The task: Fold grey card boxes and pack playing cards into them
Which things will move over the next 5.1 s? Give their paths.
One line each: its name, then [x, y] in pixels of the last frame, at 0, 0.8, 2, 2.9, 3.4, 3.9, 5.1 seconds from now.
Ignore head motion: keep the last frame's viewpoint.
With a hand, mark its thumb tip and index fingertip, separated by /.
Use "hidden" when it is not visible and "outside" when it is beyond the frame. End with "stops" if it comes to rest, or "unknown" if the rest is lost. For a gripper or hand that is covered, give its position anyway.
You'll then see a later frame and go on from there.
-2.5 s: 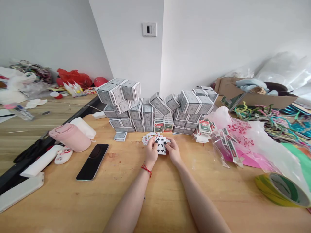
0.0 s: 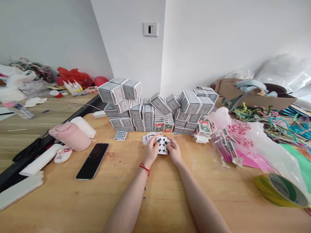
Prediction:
left hand: [160, 142]/[160, 136] [159, 143]/[160, 138] [158, 144]/[161, 141] [161, 140]/[162, 146] [160, 141]/[162, 143] [162, 144]/[162, 147] [160, 141]/[159, 140]
right hand: [166, 144]/[165, 137] [165, 144]/[165, 140] [167, 144]/[165, 142] [168, 143]/[168, 145] [165, 143]/[166, 143] [164, 145]/[166, 147] [169, 141]/[170, 140]

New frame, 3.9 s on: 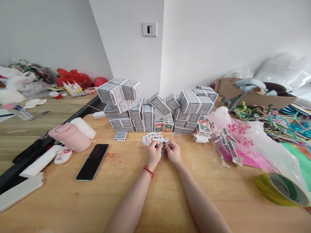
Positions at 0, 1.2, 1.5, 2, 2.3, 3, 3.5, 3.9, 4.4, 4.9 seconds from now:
deck of playing cards: [162, 148] [163, 142] [160, 143] [160, 144] [159, 142] [161, 146] [162, 151] stops
left hand: [162, 144]/[162, 147] [160, 141]/[158, 140] [154, 139]/[155, 138] [156, 138]/[157, 136] [152, 139]/[155, 136] [157, 145]/[159, 141] [158, 147]/[161, 146] [157, 147]/[159, 147] [157, 149]/[159, 147] [154, 147]/[157, 148]
right hand: [164, 145]/[166, 147] [169, 141]/[170, 140] [164, 144]/[164, 136] [163, 140]/[163, 142] [163, 141]/[164, 142] [164, 145]/[165, 143] [166, 149]/[167, 148] [165, 148]/[166, 145] [165, 150]/[165, 147] [162, 147]/[162, 147]

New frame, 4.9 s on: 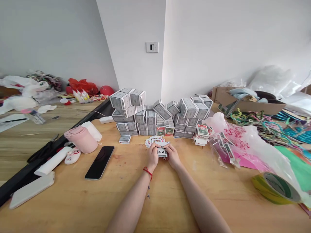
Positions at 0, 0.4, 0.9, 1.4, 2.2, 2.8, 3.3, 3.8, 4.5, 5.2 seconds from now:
deck of playing cards: [162, 151] [162, 152] [162, 153] [162, 152] [168, 149] [164, 149] [164, 149] [164, 148] [165, 148] [164, 151]
green and red card box: hidden hidden hidden hidden hidden [218, 137] [226, 127] [233, 118] [178, 139] [180, 141]
left hand: [156, 149]/[159, 149] [159, 147]/[159, 151] [161, 150]/[161, 152] [160, 151]/[161, 156] [163, 149]/[166, 148] [156, 149]/[156, 151] [158, 149]/[158, 150] [158, 147]/[158, 149] [158, 148]/[158, 149] [160, 149]/[161, 147]
right hand: [164, 149]/[164, 148] [164, 148]/[164, 150] [164, 150]/[165, 153] [163, 152]/[164, 156] [173, 146]/[174, 150] [175, 144]/[176, 149] unknown

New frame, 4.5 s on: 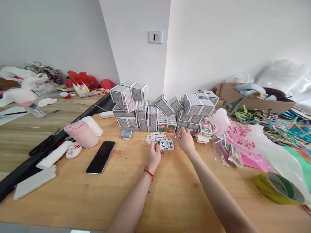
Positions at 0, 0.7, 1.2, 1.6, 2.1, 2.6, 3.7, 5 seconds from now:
left hand: [159, 144]/[159, 145] [161, 146]/[162, 144] [163, 147]/[163, 154] [160, 146]/[161, 152] [162, 146]/[162, 153] [163, 148]/[162, 153] [163, 147]/[164, 154] [160, 148]/[162, 141]
right hand: [177, 134]/[178, 130] [168, 146]/[166, 147] [169, 144]/[166, 151] [167, 146]/[166, 157] [167, 148]/[167, 157] [172, 145]/[169, 148] [169, 147]/[169, 153] [168, 147]/[165, 148]

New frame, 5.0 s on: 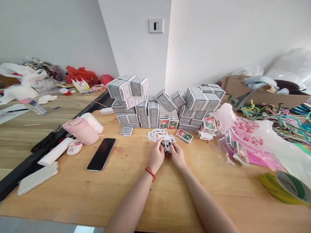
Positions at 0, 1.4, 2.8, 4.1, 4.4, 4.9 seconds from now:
deck of playing cards: [167, 146] [172, 141] [169, 146] stops
left hand: [161, 146]/[164, 138] [165, 146]/[164, 143] [167, 153]/[167, 154] [166, 145]/[164, 143] [166, 148]/[165, 142] [170, 153]/[168, 140]
right hand: [170, 144]/[167, 145] [180, 140]/[176, 139] [169, 146]/[168, 143] [167, 151]/[171, 142] [166, 153]/[172, 139] [172, 147]/[171, 139]

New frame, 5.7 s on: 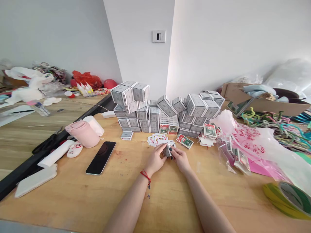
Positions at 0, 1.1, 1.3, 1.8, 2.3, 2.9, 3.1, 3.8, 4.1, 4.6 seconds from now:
grey-backed playing card: hidden hidden hidden hidden hidden [168, 151] [165, 152] [169, 154] [154, 142] [144, 144]
left hand: [166, 157]/[168, 145] [162, 158]/[169, 147] [163, 157]/[168, 145] [164, 157]/[167, 145] [163, 155]/[165, 144] [167, 157]/[168, 145] [164, 151]/[165, 151] [170, 155]/[167, 163] [154, 144]/[153, 152] [144, 144]/[142, 144]
right hand: [171, 150]/[168, 146] [170, 152]/[169, 153] [169, 151]/[169, 153] [171, 150]/[170, 155] [167, 153]/[166, 150] [170, 151]/[171, 152] [169, 151]/[169, 152] [175, 149]/[173, 157] [174, 149]/[172, 152] [171, 153]/[174, 144]

